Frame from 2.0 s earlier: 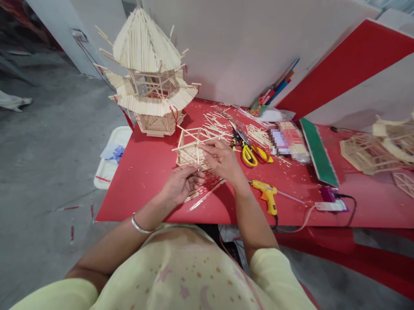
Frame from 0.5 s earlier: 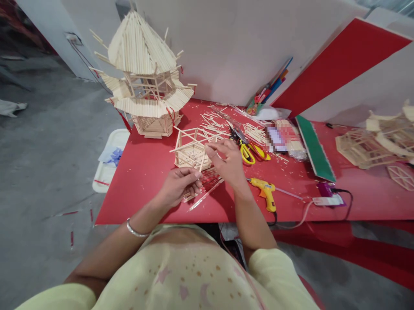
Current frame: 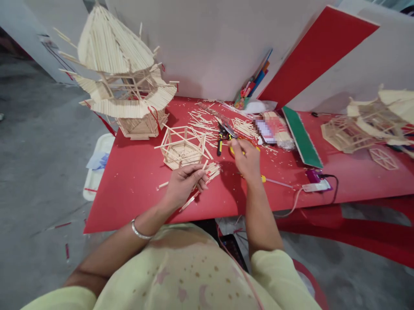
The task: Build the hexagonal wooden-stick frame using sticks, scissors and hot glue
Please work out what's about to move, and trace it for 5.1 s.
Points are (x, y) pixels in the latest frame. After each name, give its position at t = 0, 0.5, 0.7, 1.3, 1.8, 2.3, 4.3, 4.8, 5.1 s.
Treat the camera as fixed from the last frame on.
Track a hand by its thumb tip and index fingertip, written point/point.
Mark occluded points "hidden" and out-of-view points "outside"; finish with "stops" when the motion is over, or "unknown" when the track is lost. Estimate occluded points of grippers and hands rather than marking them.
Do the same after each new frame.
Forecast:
yellow-handled scissors: (233, 140) (233, 143) (235, 144) (216, 191) (201, 198) (199, 206) (232, 197) (235, 143) (233, 140)
thin wooden stick: (204, 167) (199, 166) (198, 166) (194, 170) (187, 180) (188, 190) (193, 193) (178, 173) (179, 167)
left hand: (206, 171)/(206, 169) (202, 170)/(201, 165) (201, 169)/(200, 165) (199, 175)/(193, 168) (190, 182)/(188, 178) (192, 190)/(192, 189) (195, 198)/(193, 189) (181, 180)/(177, 177) (184, 173)/(180, 170)
right hand: (232, 142)/(226, 144) (235, 147)/(241, 136) (235, 151)/(241, 139) (211, 188)/(213, 169) (198, 198)/(197, 178) (196, 206)/(195, 185) (224, 187)/(225, 181) (236, 144)/(241, 140) (237, 140)/(241, 137)

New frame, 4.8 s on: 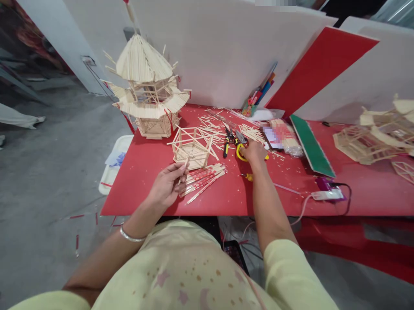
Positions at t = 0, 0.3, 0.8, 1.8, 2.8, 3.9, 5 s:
yellow-handled scissors: (241, 146) (239, 143) (247, 142) (218, 182) (235, 143) (235, 144) (232, 139)
thin wooden stick: (186, 163) (188, 159) (191, 158) (195, 166) (186, 152) (185, 153) (189, 154)
left hand: (189, 169)/(186, 168) (191, 164)/(188, 162) (193, 159)/(193, 157) (195, 166)/(195, 168) (188, 155)/(186, 164) (189, 161)/(185, 164) (191, 160)/(187, 167)
right hand: (242, 147)/(248, 144) (243, 143)/(247, 141) (238, 143)/(246, 134) (210, 180)/(212, 168) (243, 138)/(246, 138) (234, 148)/(239, 141) unknown

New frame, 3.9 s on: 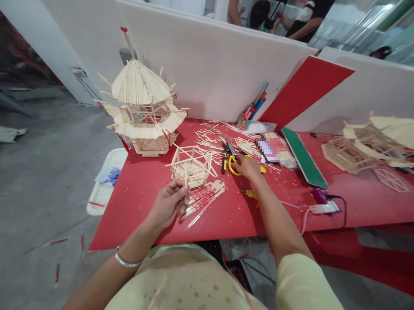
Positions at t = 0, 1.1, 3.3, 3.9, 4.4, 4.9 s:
yellow hot glue gun: (252, 195) hidden (191, 148) (191, 149) (191, 149) (200, 150)
thin wooden stick: (186, 178) (189, 179) (190, 172) (190, 174) (189, 173) (189, 171)
left hand: (190, 188)/(185, 189) (193, 187)/(187, 192) (192, 180)/(188, 185) (186, 180)/(188, 183) (190, 180)/(190, 183) (191, 181)/(191, 184)

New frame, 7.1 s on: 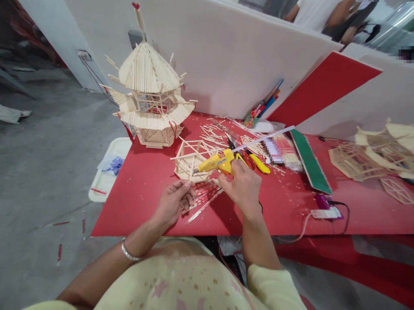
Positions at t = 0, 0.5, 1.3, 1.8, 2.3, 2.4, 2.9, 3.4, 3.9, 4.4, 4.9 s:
yellow hot glue gun: (219, 162) (219, 162) (220, 163) (221, 164) (224, 150) (223, 149) (223, 149) (224, 149) (225, 150) (223, 152) (235, 155)
left hand: (193, 183)/(193, 186) (195, 184)/(194, 186) (195, 177)/(194, 182) (196, 174)/(193, 182) stops
right hand: (224, 171)/(228, 169) (225, 172)/(228, 170) (227, 172)/(229, 170) (226, 172)/(229, 170) (228, 160)/(234, 155) (227, 159)/(233, 152) (225, 159)/(231, 154) (227, 159)/(232, 154) (226, 160)/(232, 155) (224, 161)/(230, 157) (230, 163)/(237, 165)

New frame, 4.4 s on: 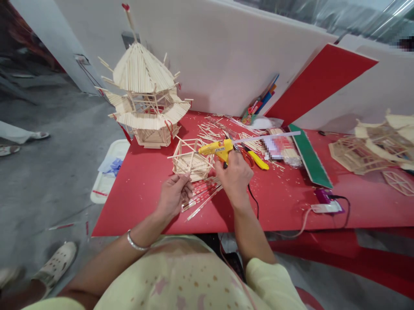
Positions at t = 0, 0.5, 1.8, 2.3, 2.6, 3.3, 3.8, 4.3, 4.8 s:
yellow hot glue gun: (219, 149) (231, 151) (255, 191) stops
right hand: (221, 159)/(227, 154) (227, 161)/(234, 162) (208, 164)/(204, 161) (203, 166)/(193, 158) stops

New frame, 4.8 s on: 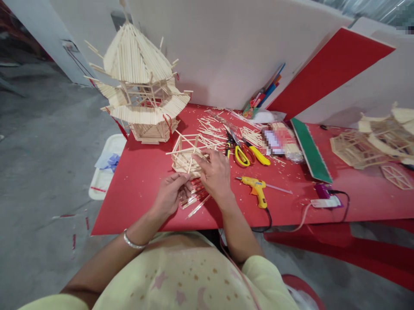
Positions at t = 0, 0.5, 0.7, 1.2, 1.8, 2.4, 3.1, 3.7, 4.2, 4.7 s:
left hand: (191, 176)/(189, 182) (191, 175)/(190, 181) (192, 175)/(190, 181) (189, 176)/(192, 179) (187, 179)/(190, 179) (185, 178)/(186, 177) (184, 177)/(182, 175) (188, 177)/(183, 173) (188, 178)/(185, 171) (184, 180)/(183, 176)
right hand: (205, 166)/(192, 155) (205, 166)/(192, 154) (204, 166)/(192, 154) (204, 166)/(192, 154) (204, 166)/(192, 154) (210, 162)/(202, 145) (223, 173)/(218, 161) (216, 177)/(211, 166) (214, 178)/(209, 167) (204, 194)/(200, 189)

